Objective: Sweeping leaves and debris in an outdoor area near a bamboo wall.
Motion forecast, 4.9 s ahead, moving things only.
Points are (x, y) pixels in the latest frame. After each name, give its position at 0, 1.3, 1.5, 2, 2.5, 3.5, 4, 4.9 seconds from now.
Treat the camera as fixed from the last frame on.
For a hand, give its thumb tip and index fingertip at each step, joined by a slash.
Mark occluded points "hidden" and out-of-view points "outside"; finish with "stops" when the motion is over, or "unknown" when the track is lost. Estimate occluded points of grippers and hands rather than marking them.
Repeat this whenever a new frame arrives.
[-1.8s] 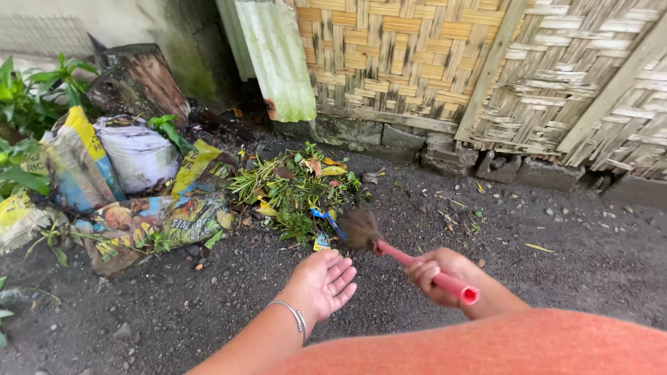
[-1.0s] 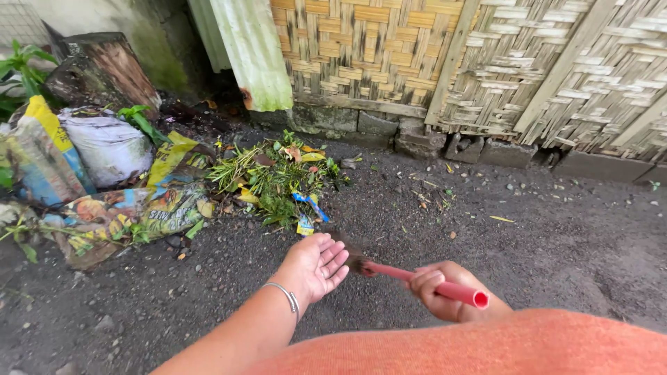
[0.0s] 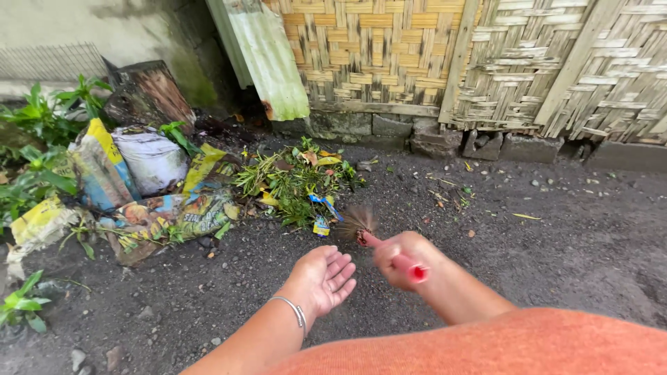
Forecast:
stick broom with pink handle: (373, 241) (442, 274) (490, 306) (612, 312) (558, 307) (586, 284) (574, 325) outside
left hand: (333, 249)/(340, 252) (416, 244)/(423, 251) (441, 239)/(447, 247) (456, 244)/(462, 252) (446, 240)/(453, 247) (416, 238)/(422, 245) (496, 254)/(500, 263) (610, 336)/(613, 353)
right hand: (384, 244)/(369, 238) (474, 297)/(477, 300) (527, 336)/(515, 335) (652, 371)/outside (592, 344)/(584, 349) (593, 323)/(589, 328) outside outside

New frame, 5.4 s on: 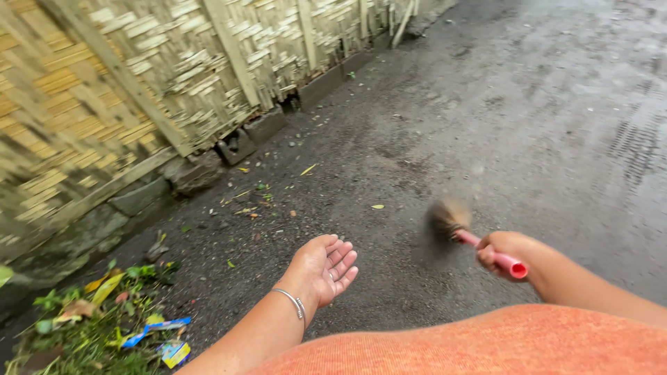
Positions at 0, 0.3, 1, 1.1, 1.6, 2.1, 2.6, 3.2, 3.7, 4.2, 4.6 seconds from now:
stick broom with pink handle: (469, 239) (410, 226) (298, 240) (288, 231) (285, 248) (273, 211) (228, 228) (204, 274) (235, 237) (270, 185) (258, 157)
left hand: (334, 238)/(342, 241) (289, 248)/(300, 250) (210, 291)/(222, 289) (199, 292)/(212, 291) (208, 273)/(219, 271) (193, 269)/(205, 266) (182, 266)/(195, 262) (140, 337)/(156, 326) (138, 349)/(153, 337) (185, 240)/(195, 240) (210, 200)/(202, 190)
right hand: (479, 247)/(484, 249) (458, 238)/(460, 244) (345, 232)/(349, 236) (341, 223)/(344, 227) (315, 251)/(318, 256) (302, 215)/(304, 221) (281, 202)/(292, 203) (251, 238)/(251, 247) (249, 233)/(251, 238) (300, 179)/(303, 182) (265, 157)/(279, 155)

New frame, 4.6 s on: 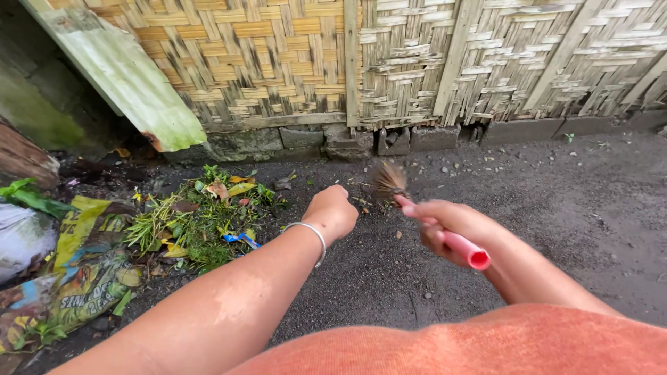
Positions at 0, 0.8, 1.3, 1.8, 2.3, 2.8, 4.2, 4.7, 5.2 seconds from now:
stick broom with pink handle: (406, 205) (365, 152) (379, 135) (385, 137) (392, 140) (455, 210) (404, 228) (405, 228) (386, 209)
left hand: (342, 211)/(343, 196) (282, 257)/(288, 244) (299, 255)/(308, 238) (307, 254)/(312, 239) (313, 250)/(314, 241) (308, 267)/(307, 265) (331, 265)/(336, 272) (340, 265)/(345, 269) (340, 263)/(343, 267)
right hand: (412, 210)/(427, 216) (322, 173)/(322, 173) (337, 169)/(338, 165) (336, 171)/(338, 167) (338, 180)/(342, 174) (454, 226)/(455, 229) (443, 237)/(441, 242) (417, 240)/(417, 245) (428, 229)/(415, 227)

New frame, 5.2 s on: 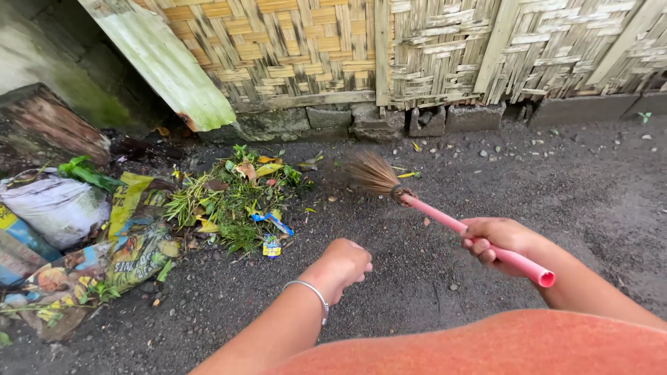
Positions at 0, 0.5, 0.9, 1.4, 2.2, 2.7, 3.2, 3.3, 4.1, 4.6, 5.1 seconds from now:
stick broom with pink handle: (421, 206) (402, 234) (371, 200) (313, 212) (287, 205) (429, 191) (458, 155) (439, 167) (416, 183) (394, 179) (391, 167)
pile of green weeds and leaves: (235, 200) (235, 200) (235, 200) (235, 200) (197, 210) (233, 201) stops
left hand: (368, 261)/(371, 265) (340, 251)/(345, 253) (304, 247)/(310, 251) (290, 247)/(296, 251) (281, 241)/(288, 242) (355, 212)/(359, 217) (351, 191)/(355, 197) (353, 190)/(356, 195) (354, 196)/(358, 201) (334, 200)/(339, 205) (334, 194)/(341, 200)
right hand: (467, 232)/(452, 228) (429, 244)/(427, 248) (390, 214)/(391, 219) (356, 215)/(353, 222) (341, 208)/(340, 215) (459, 201)/(459, 207) (460, 161)/(450, 157) (450, 171)/(444, 173) (449, 187)/(441, 190) (416, 197)/(412, 195) (428, 181)/(417, 178)

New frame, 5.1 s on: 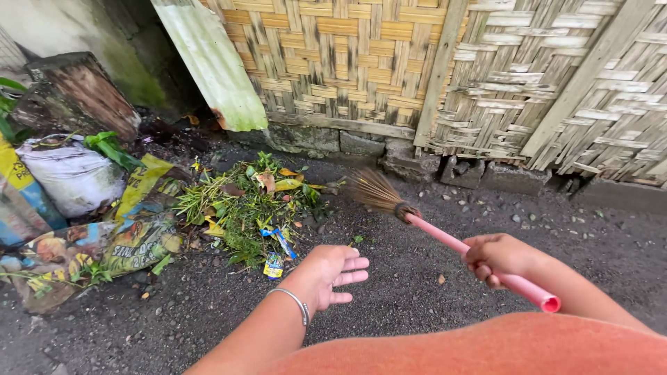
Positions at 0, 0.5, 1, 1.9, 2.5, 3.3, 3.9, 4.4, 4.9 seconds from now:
stick broom with pink handle: (424, 226) (392, 230) (381, 242) (353, 243) (426, 210) (364, 194) (349, 200) (405, 222) (383, 202)
left hand: (354, 252)/(361, 256) (338, 255)/(344, 256) (301, 262)/(309, 260) (271, 262)/(281, 261) (278, 226)/(286, 227) (291, 211)/(297, 212) (276, 218)/(285, 218) (284, 215)/(289, 217) (282, 217)/(288, 218)
right hand: (466, 256)/(452, 246) (455, 244)/(449, 251) (427, 255)/(433, 263) (402, 252)/(401, 263) (426, 201)/(416, 205) (421, 199)/(410, 204) (361, 218)/(354, 222) (438, 238)/(440, 239) (418, 217)/(424, 223)

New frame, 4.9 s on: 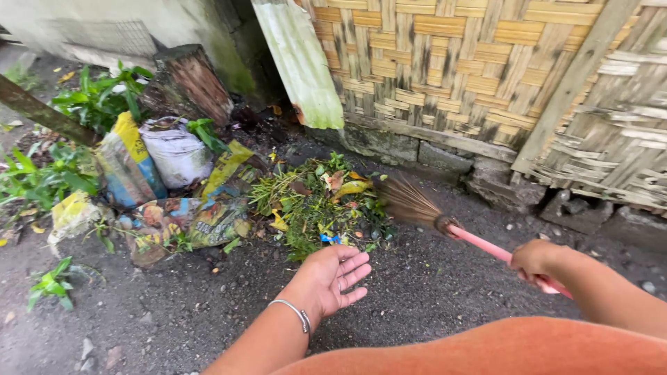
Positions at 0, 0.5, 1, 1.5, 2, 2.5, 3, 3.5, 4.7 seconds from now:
stick broom with pink handle: (466, 236) (530, 228) (522, 223) (557, 247) (542, 250) (508, 212) (373, 155) (318, 151) (376, 92)
pile of green weeds and leaves: (316, 206) (316, 206) (316, 206) (316, 206) (316, 206) (316, 206) (322, 201) (296, 187) (268, 159)
left hand: (350, 250)/(356, 251) (330, 254)/(338, 254) (381, 232)/(384, 232) (404, 181)/(409, 184) (351, 151)/(355, 154) (305, 144)/(311, 147) (266, 149)/(274, 151) (286, 143)/(291, 146) (281, 145)/(287, 146)
right hand: (511, 265)/(518, 274) (572, 243)/(562, 242) (593, 248)/(579, 241) (631, 289)/(617, 274) (606, 290)/(600, 279) (534, 210)/(535, 222) (376, 154)/(389, 156) (340, 158)/(342, 156) (433, 80)/(426, 75)

